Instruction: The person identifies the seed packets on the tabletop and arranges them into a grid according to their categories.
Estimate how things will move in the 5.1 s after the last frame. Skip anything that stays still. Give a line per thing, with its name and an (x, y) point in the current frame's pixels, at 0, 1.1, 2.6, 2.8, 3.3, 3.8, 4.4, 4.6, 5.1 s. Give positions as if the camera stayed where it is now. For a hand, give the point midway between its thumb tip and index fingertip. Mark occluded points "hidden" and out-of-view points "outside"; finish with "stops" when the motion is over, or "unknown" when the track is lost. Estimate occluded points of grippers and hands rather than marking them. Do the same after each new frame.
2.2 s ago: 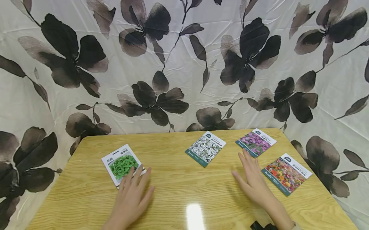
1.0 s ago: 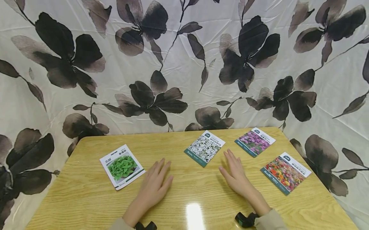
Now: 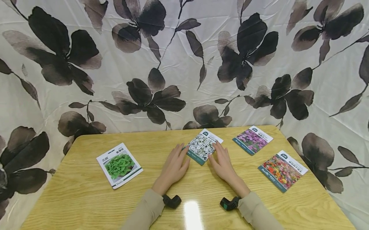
white-flower seed packet: (204, 147) (203, 147) (201, 149) (201, 150) (200, 150) (198, 151) (196, 151) (194, 151) (190, 152)
left hand: (184, 152) (189, 154) (188, 159) (189, 159) (188, 160) (187, 161) (185, 162) (184, 163) (180, 164)
right hand: (205, 149) (199, 151) (197, 154) (197, 154) (196, 154) (194, 155) (192, 155) (190, 155) (186, 156)

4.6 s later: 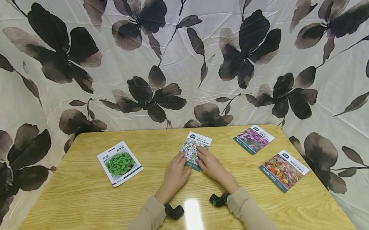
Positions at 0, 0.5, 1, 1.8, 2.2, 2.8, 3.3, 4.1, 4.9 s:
white-flower seed packet: (194, 150) (190, 151) (185, 152) (181, 153) (179, 153) (178, 153) stops
left hand: (184, 162) (180, 162) (176, 164) (173, 165) (172, 166) (171, 167) stops
right hand: (190, 154) (186, 155) (182, 155) (178, 155) unknown

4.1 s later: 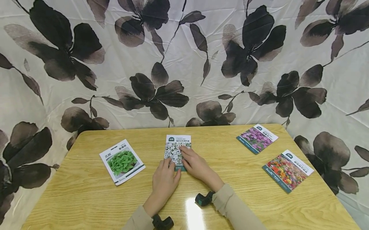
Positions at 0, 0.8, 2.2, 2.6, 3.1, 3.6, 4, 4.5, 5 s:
left hand: (172, 166) (173, 168) (173, 166) (166, 166) (150, 170) (133, 169) (120, 165) stops
right hand: (176, 154) (176, 154) (175, 154) (172, 155) (159, 157) (142, 163) (134, 164) (128, 164) (126, 166)

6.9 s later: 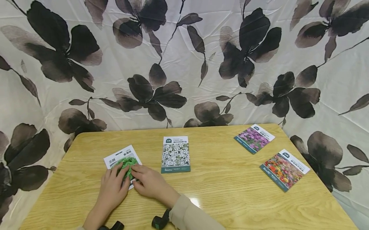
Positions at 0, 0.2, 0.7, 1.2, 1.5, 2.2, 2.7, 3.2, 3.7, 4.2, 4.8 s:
green mint seed packet: (126, 167) (126, 169) (128, 172) (130, 175) (131, 176) (133, 180) (134, 182) (134, 185) (136, 191) (140, 197) (146, 202)
left hand: (125, 170) (125, 172) (128, 175) (131, 179) (133, 179) (132, 184) (131, 187) (133, 190) (136, 195) (140, 203) (144, 210)
right hand: (127, 174) (128, 175) (130, 178) (132, 183) (133, 184) (134, 189) (135, 191) (135, 191) (136, 198) (141, 205) (146, 212)

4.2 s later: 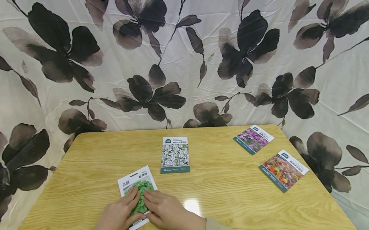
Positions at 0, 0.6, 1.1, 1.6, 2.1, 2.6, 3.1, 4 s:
green mint seed packet: (140, 197) (145, 202) (147, 204) (151, 207) (155, 209) (160, 210) (164, 210) (177, 209)
left hand: (139, 203) (143, 210) (146, 213) (149, 216) (152, 216) (158, 221) (162, 221) (174, 217)
right hand: (140, 205) (145, 212) (147, 216) (151, 220) (155, 224) (160, 224) (165, 224) (177, 223)

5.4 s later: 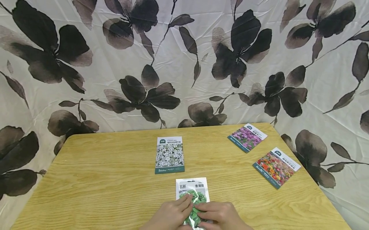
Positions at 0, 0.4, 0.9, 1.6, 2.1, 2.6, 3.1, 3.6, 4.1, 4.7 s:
green mint seed packet: (194, 206) (198, 203) (201, 198) (204, 196) (205, 193) (203, 192) (204, 192) (207, 189) (208, 184) (209, 173)
left hand: (190, 213) (195, 211) (197, 206) (200, 204) (201, 201) (200, 200) (200, 198) (203, 195) (204, 191) (204, 177)
right hand: (192, 216) (195, 211) (198, 206) (201, 204) (202, 201) (200, 200) (200, 199) (202, 195) (205, 190) (205, 178)

